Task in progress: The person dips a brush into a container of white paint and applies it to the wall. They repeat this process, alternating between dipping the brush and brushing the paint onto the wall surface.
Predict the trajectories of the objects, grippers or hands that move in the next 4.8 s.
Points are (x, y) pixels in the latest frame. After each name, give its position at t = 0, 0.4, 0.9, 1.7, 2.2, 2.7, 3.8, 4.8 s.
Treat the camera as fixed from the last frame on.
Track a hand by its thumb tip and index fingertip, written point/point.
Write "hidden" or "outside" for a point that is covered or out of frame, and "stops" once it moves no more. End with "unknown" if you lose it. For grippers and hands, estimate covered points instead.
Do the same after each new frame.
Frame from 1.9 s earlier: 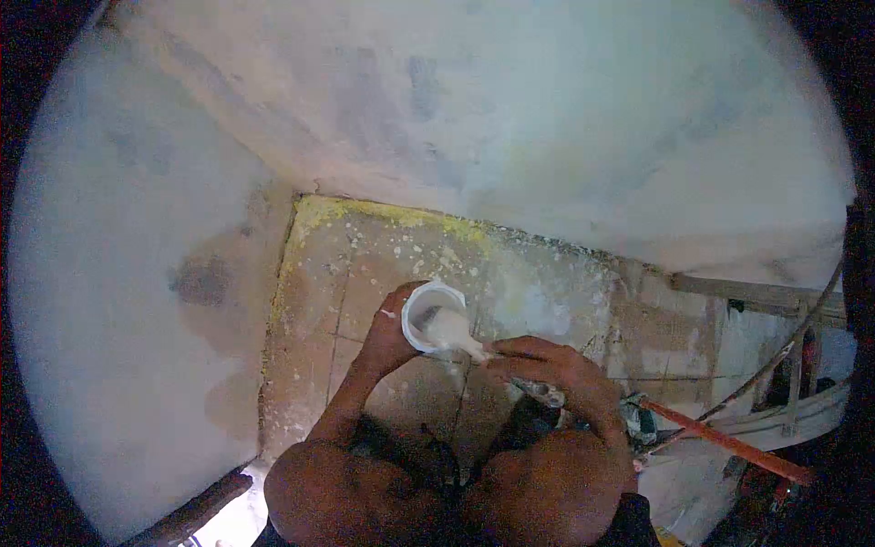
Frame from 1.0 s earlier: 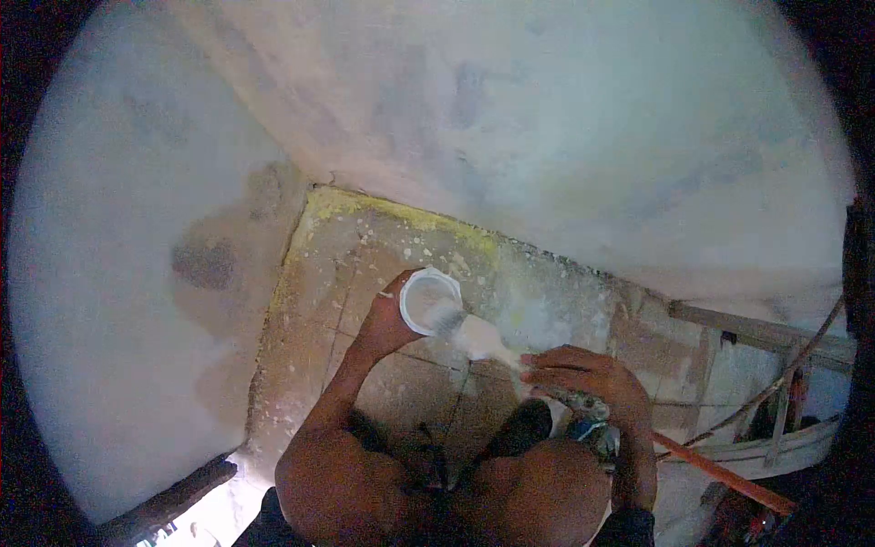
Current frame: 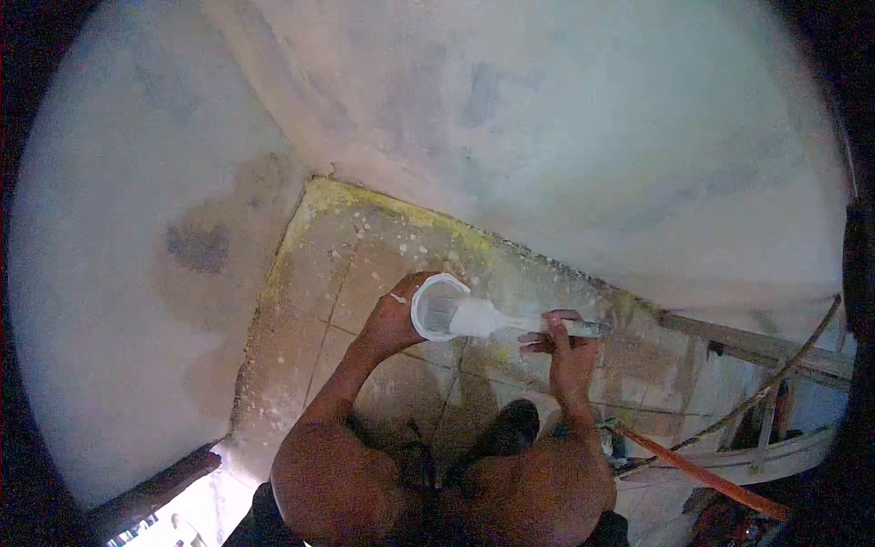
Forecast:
small white plastic paint container: (440, 306) (434, 304) (435, 303) (437, 303) (430, 301) (441, 292) (447, 286) (455, 299)
white flat paintbrush: (506, 321) (530, 335) (543, 334) (533, 331) (530, 336) (513, 333) (543, 324) (608, 314)
left hand: (447, 325)/(440, 278) (448, 326)/(434, 276) (448, 326)/(433, 275) (449, 325)/(433, 275) (448, 324)/(432, 272) (454, 320)/(438, 258) (462, 314)/(445, 256) (475, 321)/(458, 271)
right hand: (555, 315)/(551, 313) (585, 329)/(585, 326) (599, 330)/(603, 326) (583, 332)/(583, 331) (566, 347)/(562, 347) (555, 332)/(532, 330) (585, 332)/(570, 327) (640, 338)/(627, 331)

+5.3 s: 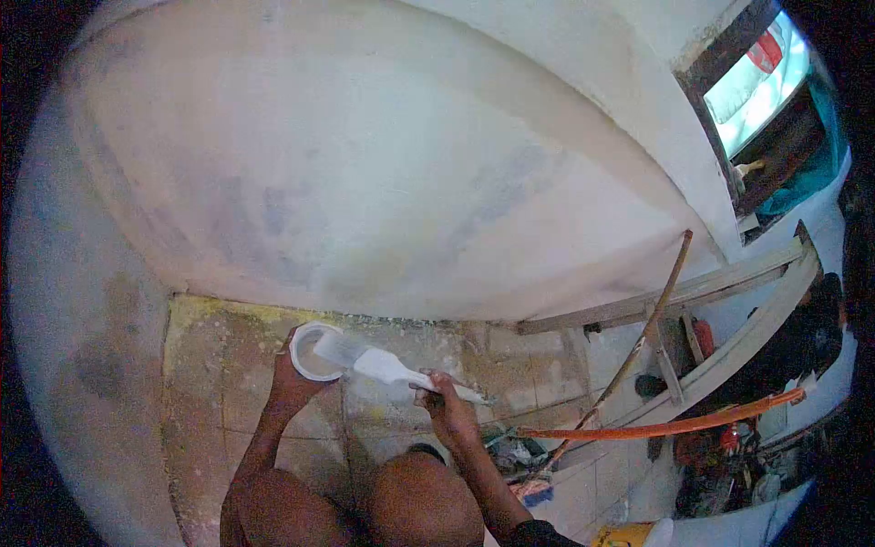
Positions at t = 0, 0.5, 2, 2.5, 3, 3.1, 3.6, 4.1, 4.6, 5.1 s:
small white plastic paint container: (319, 351) (404, 320) (363, 365) (373, 355) (373, 348) (371, 346) (370, 341) (371, 342) (372, 330) (376, 322)
white flat paintbrush: (401, 372) (519, 305) (584, 263) (428, 359) (504, 286) (444, 331) (622, 247) (416, 358) (629, 233) (426, 351)
left hand: (337, 365)/(317, 328) (418, 355)/(408, 301) (375, 399)/(366, 337) (386, 389)/(375, 328) (387, 379)/(373, 322) (387, 377)/(373, 320) (387, 375)/(371, 318) (390, 375)/(376, 318) (389, 361)/(373, 304) (393, 354)/(374, 293)
right hand: (437, 373)/(424, 370) (559, 345)/(542, 325) (593, 321)/(578, 293) (449, 354)/(438, 344) (513, 332)/(513, 308) (466, 349)/(460, 334) (641, 316)/(617, 275) (438, 358)/(432, 353) (660, 301)/(644, 254) (453, 359)/(439, 349)

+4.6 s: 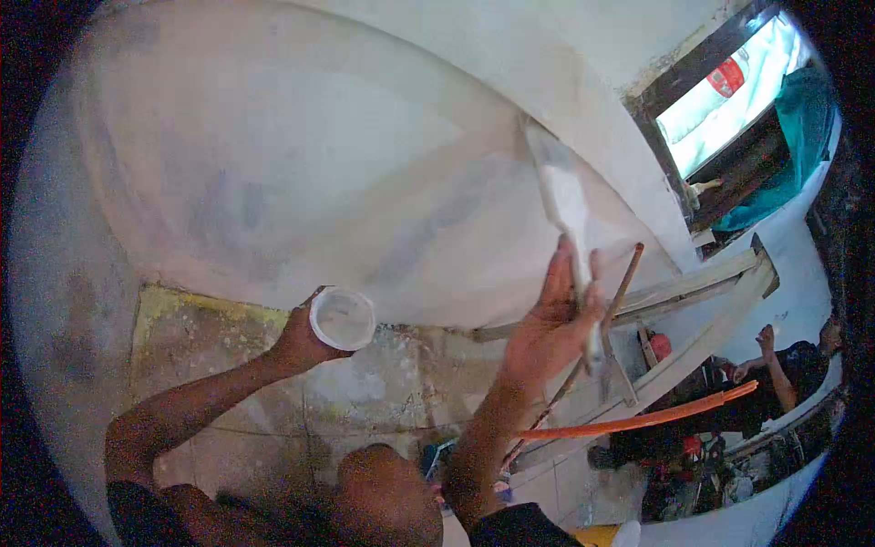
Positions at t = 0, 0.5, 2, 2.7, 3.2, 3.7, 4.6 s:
small white plastic paint container: (342, 319) (346, 310) (298, 299) (303, 300) (301, 301) (315, 327) (310, 351)
white flat paintbrush: (574, 230) (390, 346) (412, 352) (403, 344) (452, 325) (425, 358) (340, 365)
left hand: (357, 348)/(344, 295) (361, 340)/(346, 283) (317, 323)/(301, 279) (319, 324)/(303, 283) (319, 325)/(304, 282) (321, 352)/(315, 301) (309, 366)/(313, 328)
right hand: (601, 286)/(589, 249) (415, 354)/(401, 346) (433, 369)/(421, 355) (419, 360)/(408, 350) (462, 351)/(444, 333) (453, 378)/(437, 368) (341, 370)/(334, 361)

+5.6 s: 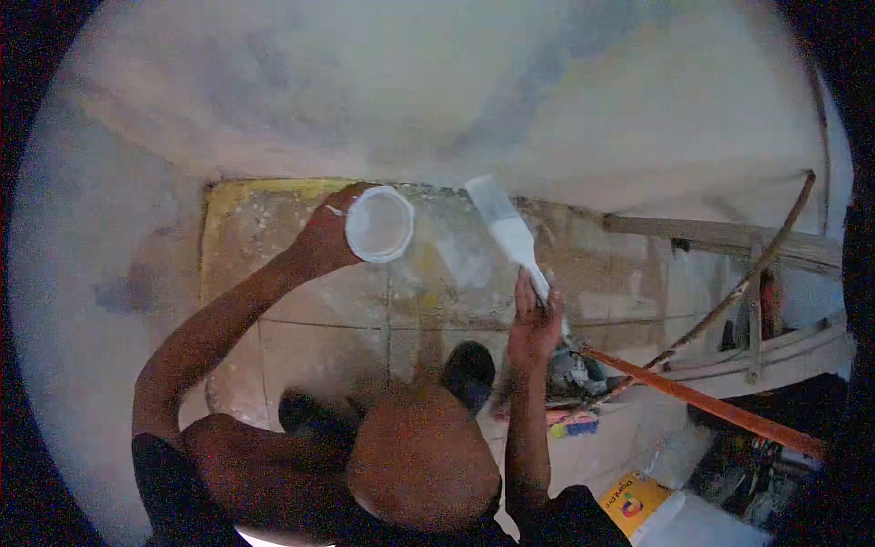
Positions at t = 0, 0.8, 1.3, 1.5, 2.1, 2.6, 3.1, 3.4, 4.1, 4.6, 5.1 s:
small white plastic paint container: (379, 224) (383, 216) (385, 218) (392, 215) (394, 215) (395, 217) (397, 210) (392, 211) (372, 205) (388, 205) (385, 206)
white flat paintbrush: (524, 256) (524, 236) (607, 214) (520, 235) (656, 212) (526, 221) (512, 223) (550, 191) (501, 219) (571, 195) (749, 169)
left hand: (387, 249)/(383, 194) (395, 243)/(390, 186) (397, 242)/(391, 184) (400, 245)/(396, 184) (406, 249)/(399, 181) (404, 250)/(399, 179) (407, 243)/(402, 171) (403, 241)/(394, 172) (389, 236)/(373, 165) (401, 239)/(384, 164) (402, 247)/(391, 174)
right hand: (557, 289)/(541, 271) (544, 270)/(536, 247) (616, 267)/(591, 231) (544, 260)/(531, 241) (654, 269)/(640, 230) (558, 248)/(545, 230) (531, 245)/(530, 229) (588, 240)/(571, 214) (536, 244)/(527, 228) (575, 235)/(576, 207) (770, 273)/(748, 204)

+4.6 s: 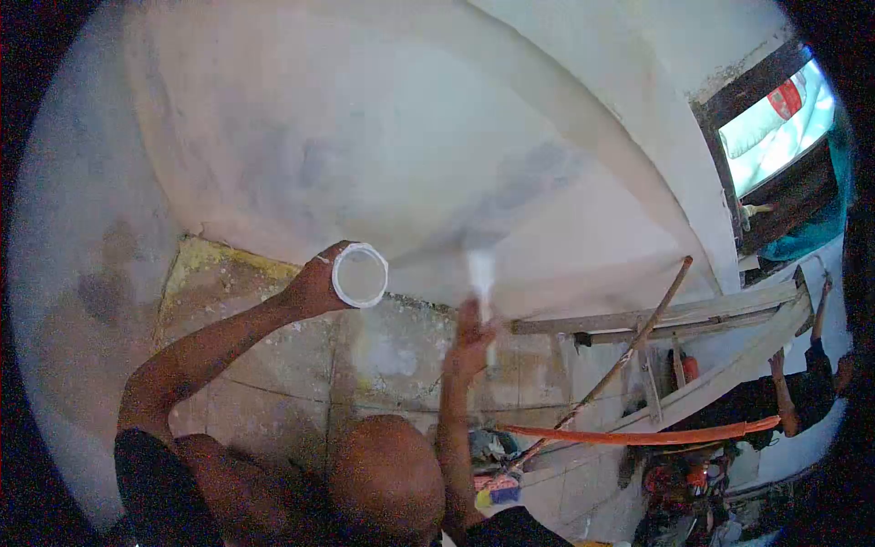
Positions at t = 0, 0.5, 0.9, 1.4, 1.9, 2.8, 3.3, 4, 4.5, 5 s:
small white plastic paint container: (360, 275) (357, 275) (359, 275) (361, 280) (362, 287) (380, 285) (369, 285) (385, 290) (370, 306) (342, 315)
white flat paintbrush: (483, 287) (589, 244) (441, 311) (589, 230) (532, 276) (463, 333) (454, 313) (453, 302) (420, 298) (388, 297)
left hand: (364, 301)/(363, 246) (364, 306)/(365, 254) (365, 302)/(365, 250) (363, 309)/(366, 256) (365, 319)/(371, 261) (385, 315)/(386, 259) (367, 307)/(381, 259) (387, 312)/(399, 273) (361, 331)/(374, 284) (343, 332)/(351, 306)
right hand: (485, 314)/(486, 297) (609, 294)/(596, 266) (467, 329)/(457, 315) (612, 292)/(596, 256) (572, 318)/(545, 291) (521, 344)/(503, 334) (471, 314)/(460, 308) (451, 300)/(448, 293) (428, 289)/(425, 291) (390, 287)/(390, 292)

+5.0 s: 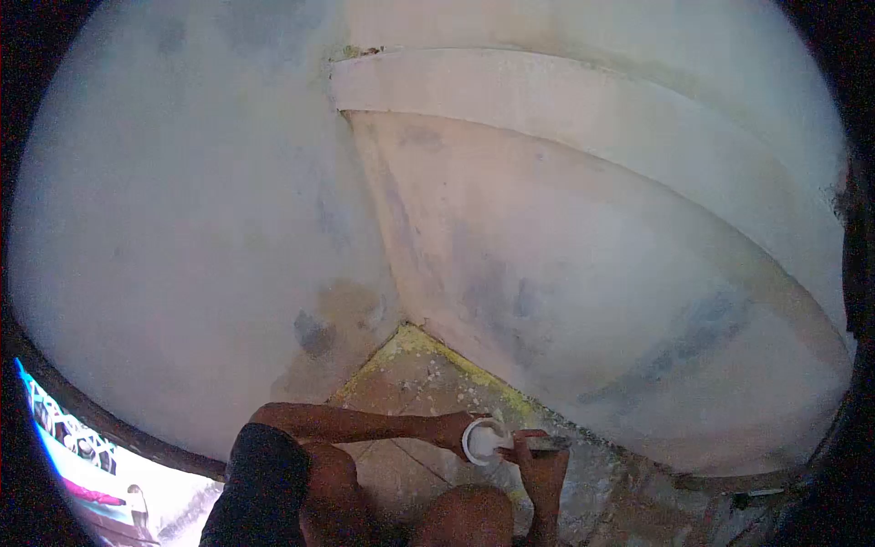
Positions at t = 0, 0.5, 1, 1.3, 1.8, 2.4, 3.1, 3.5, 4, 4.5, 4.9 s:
small white plastic paint container: (485, 442) (510, 435) (519, 443) (508, 432) (499, 430) (495, 420) (489, 414) (493, 394) (490, 392) (476, 383) (473, 380)
white flat paintbrush: (510, 443) (525, 439) (530, 446) (525, 441) (509, 446) (497, 454) (487, 442) (533, 444) (525, 393) (536, 382) (536, 394)
left hand: (478, 456)/(498, 437) (498, 455)/(521, 421) (510, 460)/(531, 433) (502, 449)/(521, 417) (488, 449)/(511, 409) (490, 437)/(507, 400) (479, 429)/(493, 396) (501, 415)/(494, 368) (497, 412)/(489, 368) (487, 402)/(474, 361) (483, 398)/(472, 360)
right hand: (514, 435)/(516, 439) (527, 434)/(534, 432) (524, 447)/(528, 440) (536, 446)/(538, 442) (510, 450)/(517, 444) (490, 467)/(494, 445) (483, 468)/(480, 440) (528, 473)/(535, 453) (517, 436)/(513, 412) (526, 431)/(522, 405) (524, 448)/(518, 423)

